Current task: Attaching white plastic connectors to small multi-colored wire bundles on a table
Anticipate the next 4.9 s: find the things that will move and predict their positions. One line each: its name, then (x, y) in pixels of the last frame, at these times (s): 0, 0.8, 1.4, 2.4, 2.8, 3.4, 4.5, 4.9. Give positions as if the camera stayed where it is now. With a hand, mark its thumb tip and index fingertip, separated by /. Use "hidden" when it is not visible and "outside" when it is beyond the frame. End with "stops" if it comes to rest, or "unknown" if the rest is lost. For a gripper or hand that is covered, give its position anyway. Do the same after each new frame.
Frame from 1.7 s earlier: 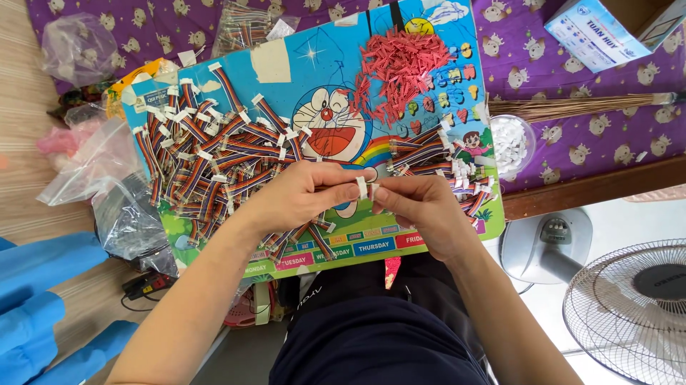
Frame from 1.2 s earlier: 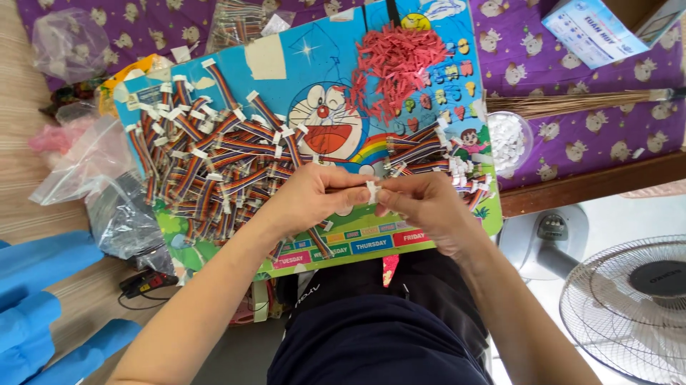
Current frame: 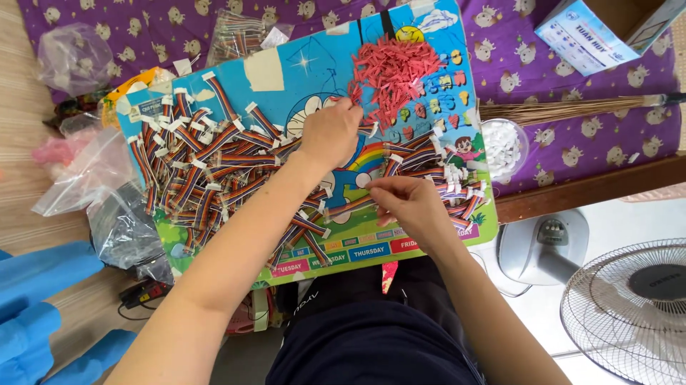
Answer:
multicolored ribbon cable with wide white connector: (359, 128) (343, 184) (342, 197) (343, 205) (340, 200) (343, 177) (332, 132) (357, 122)
multicolored wire bundle with white connector: (349, 205) (355, 205) (360, 206) (368, 197) (376, 200) (371, 199) hidden hidden
left hand: (354, 134)/(354, 127) (367, 194)/(370, 182) (347, 196)/(365, 181) (354, 204)/(366, 189) (352, 200)/(363, 187) (363, 189)/(360, 173) (347, 146)/(345, 139) (353, 132)/(343, 116)
right hand: (372, 194)/(370, 186) (373, 189)/(367, 187) (368, 196)/(363, 193) (369, 196)/(360, 195) (372, 200)/(367, 193) (399, 193)/(395, 191) (369, 195)/(368, 182) (376, 186)/(370, 178)

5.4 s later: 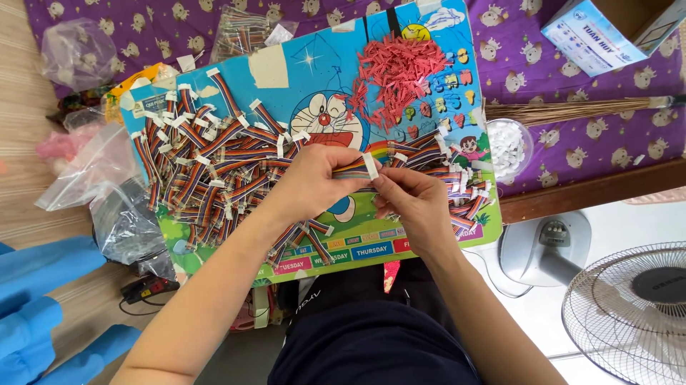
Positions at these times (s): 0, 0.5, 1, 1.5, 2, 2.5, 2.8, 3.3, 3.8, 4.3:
multicolored ribbon cable with wide white connector: (352, 170) (341, 198) (353, 198) (360, 199) (316, 225) (337, 134) (353, 111) (363, 190) (350, 197) (350, 206)
multicolored wire bundle with white connector: (362, 189) (369, 195) (383, 199) (387, 202) (382, 167) stops
multicolored wire bundle with white connector: hidden hidden hidden hidden hidden (350, 211) (349, 213) (364, 218) (379, 199) (381, 201)
left hand: (369, 184)/(375, 173) (352, 203)/(370, 181) (372, 241)/(380, 178) (374, 202)/(383, 183) (309, 228)/(318, 225) (341, 141)/(346, 135) (349, 122)/(342, 116) (369, 183)/(374, 179) (363, 203)/(376, 181) (367, 209)/(383, 187)
right hand: (376, 180)/(374, 173) (373, 194)/(375, 181) (386, 195)/(376, 187) (379, 201)/(374, 189) (445, 175)/(455, 195) (381, 208)/(375, 197) (377, 204)/(370, 193) (382, 177)/(375, 186) (383, 194)/(374, 187) (380, 199)/(369, 199)

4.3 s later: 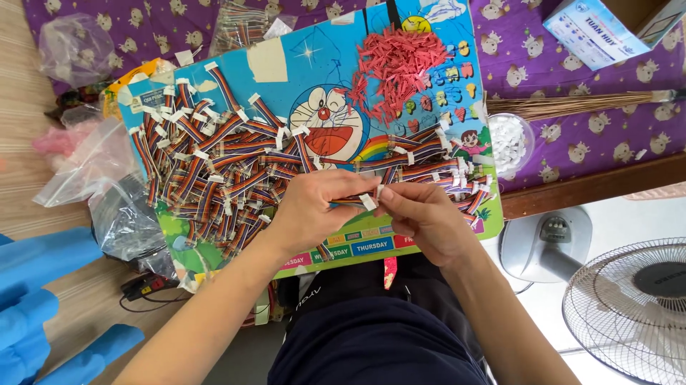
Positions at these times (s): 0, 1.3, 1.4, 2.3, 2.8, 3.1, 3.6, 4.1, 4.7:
multicolored ribbon cable with wide white connector: (349, 200) (314, 211) (319, 214) (347, 89) (354, 160) (341, 177) (339, 193) (344, 200) (360, 194)
multicolored wire bundle with white connector: (381, 195) (414, 172) (410, 169) (410, 169) hidden hidden hidden hidden hidden
multicolored wire bundle with white connector: hidden hidden hidden (343, 200) (378, 174) (348, 201) (369, 178) (378, 192) (385, 195)
left hand: (367, 203)/(383, 180) (311, 225)/(306, 208) (313, 223)/(310, 212) (334, 93)/(338, 87) (349, 158)/(363, 154) (355, 181)/(372, 168) (356, 201)/(367, 179) (376, 199)/(382, 181) (377, 200)/(384, 181)
right hand: (380, 193)/(369, 193) (444, 170)/(450, 184) (449, 172)/(460, 193) (370, 201)/(359, 189) (376, 158)/(366, 162) (375, 185)/(366, 185) (377, 198)/(378, 169) (376, 193)/(366, 185) (380, 200)/(375, 188)

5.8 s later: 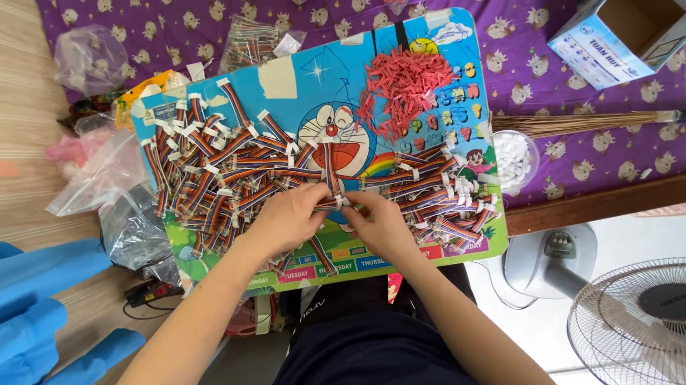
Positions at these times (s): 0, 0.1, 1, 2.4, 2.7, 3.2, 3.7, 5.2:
multicolored ribbon cable with wide white connector: (325, 203) (323, 200) (354, 187) (344, 223) (356, 220) (329, 157) (367, 197) (344, 208)
multicolored wire bundle with white connector: (339, 202) (339, 201) (340, 213) (374, 218) (384, 220) (416, 186) stops
multicolored wire bundle with white connector: (329, 167) (329, 167) (329, 167) (329, 167) (329, 167) (336, 180) (387, 199) (375, 203)
left hand: (322, 216)/(327, 204) (325, 210)/(329, 202) (363, 187)/(377, 172) (359, 228)/(371, 210) (371, 223)/(377, 205) (341, 167)/(325, 162) (371, 207)/(378, 189) (350, 210)/(373, 194)
right hand: (345, 213)/(342, 198) (346, 211)/(341, 197) (374, 182)/(362, 182) (378, 224)/(373, 213) (373, 223)/(367, 211) (449, 190)/(451, 202) (387, 190)/(382, 183) (377, 201)/(369, 202)

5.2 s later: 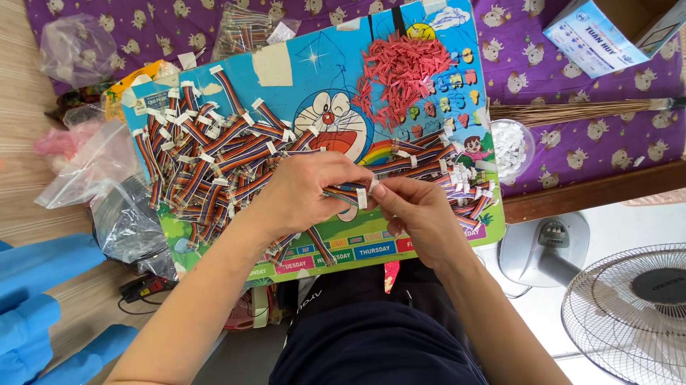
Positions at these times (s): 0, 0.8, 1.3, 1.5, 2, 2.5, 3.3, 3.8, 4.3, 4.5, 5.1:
multicolored ribbon cable with wide white connector: (343, 194) (358, 196) (298, 170) (311, 175) (317, 178) (352, 107) (343, 178) (342, 193) (363, 196) (321, 180) (321, 255)
multicolored wire bundle with white connector: (374, 188) (385, 197) (425, 184) (423, 184) hidden hidden hidden hidden hidden hidden hidden
multicolored wire bundle with white connector: hidden hidden hidden hidden (328, 196) (338, 191) (370, 172) (376, 188) (390, 195) (392, 227) (416, 244)
left hand: (349, 196)/(372, 178) (371, 200)/(382, 183) (306, 181)/(303, 169) (304, 181)/(308, 171) (315, 186)/(329, 178) (344, 119)/(342, 105) (353, 181)/(369, 167) (361, 217)/(371, 178) (376, 202)/(386, 186) (345, 195)/(339, 176) (309, 252)/(324, 244)
right hand: (376, 187)/(368, 188) (379, 197)/(373, 187) (455, 173)/(456, 183) (460, 169)/(483, 202) (350, 194)/(347, 186) (363, 188)/(353, 182) (372, 175)/(375, 158) (375, 188)/(370, 179) (385, 199)/(375, 190) (412, 222)/(407, 221) (449, 230)/(451, 233)

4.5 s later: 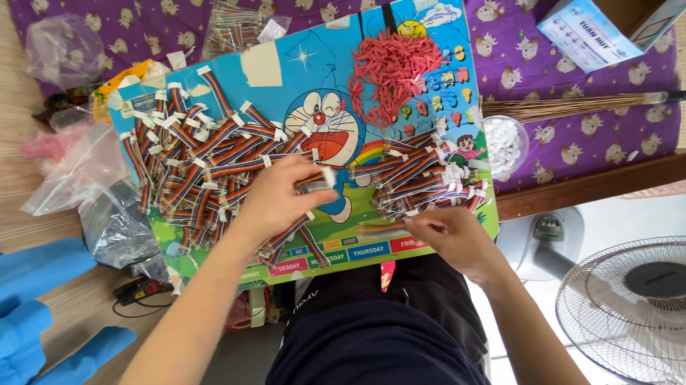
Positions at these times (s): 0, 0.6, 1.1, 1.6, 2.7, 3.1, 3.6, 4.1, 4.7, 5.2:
multicolored ribbon cable with wide white connector: (312, 182) (315, 255) (292, 258) (347, 104) (332, 194) (327, 197) (330, 207) (338, 207) (281, 160) (312, 187)
multicolored wire bundle with white connector: (384, 228) (408, 244) hidden hidden (393, 248) stops
multicolored wire bundle with white connector: (314, 247) (317, 255) (329, 249) (359, 235) (361, 192) (362, 195) (365, 199) (371, 208) (374, 236) (376, 234)
left hand: (336, 197)/(330, 178) (303, 252)/(317, 245) (312, 255)/(334, 244) (337, 116)/(335, 106) (345, 186)/(368, 180) (341, 214)/(355, 190) (353, 210)/(364, 186) (353, 210)/(366, 192) (301, 170)/(290, 158) (305, 195)/(311, 185)
right hand: (405, 223)/(399, 221) (443, 229)/(445, 232) (349, 232)/(342, 230) (368, 218)/(365, 219) (367, 175)/(356, 179) (360, 197)/(364, 178) (365, 197)/(356, 192) (367, 209)/(363, 199) (404, 235)/(400, 235) (366, 185)/(359, 183)

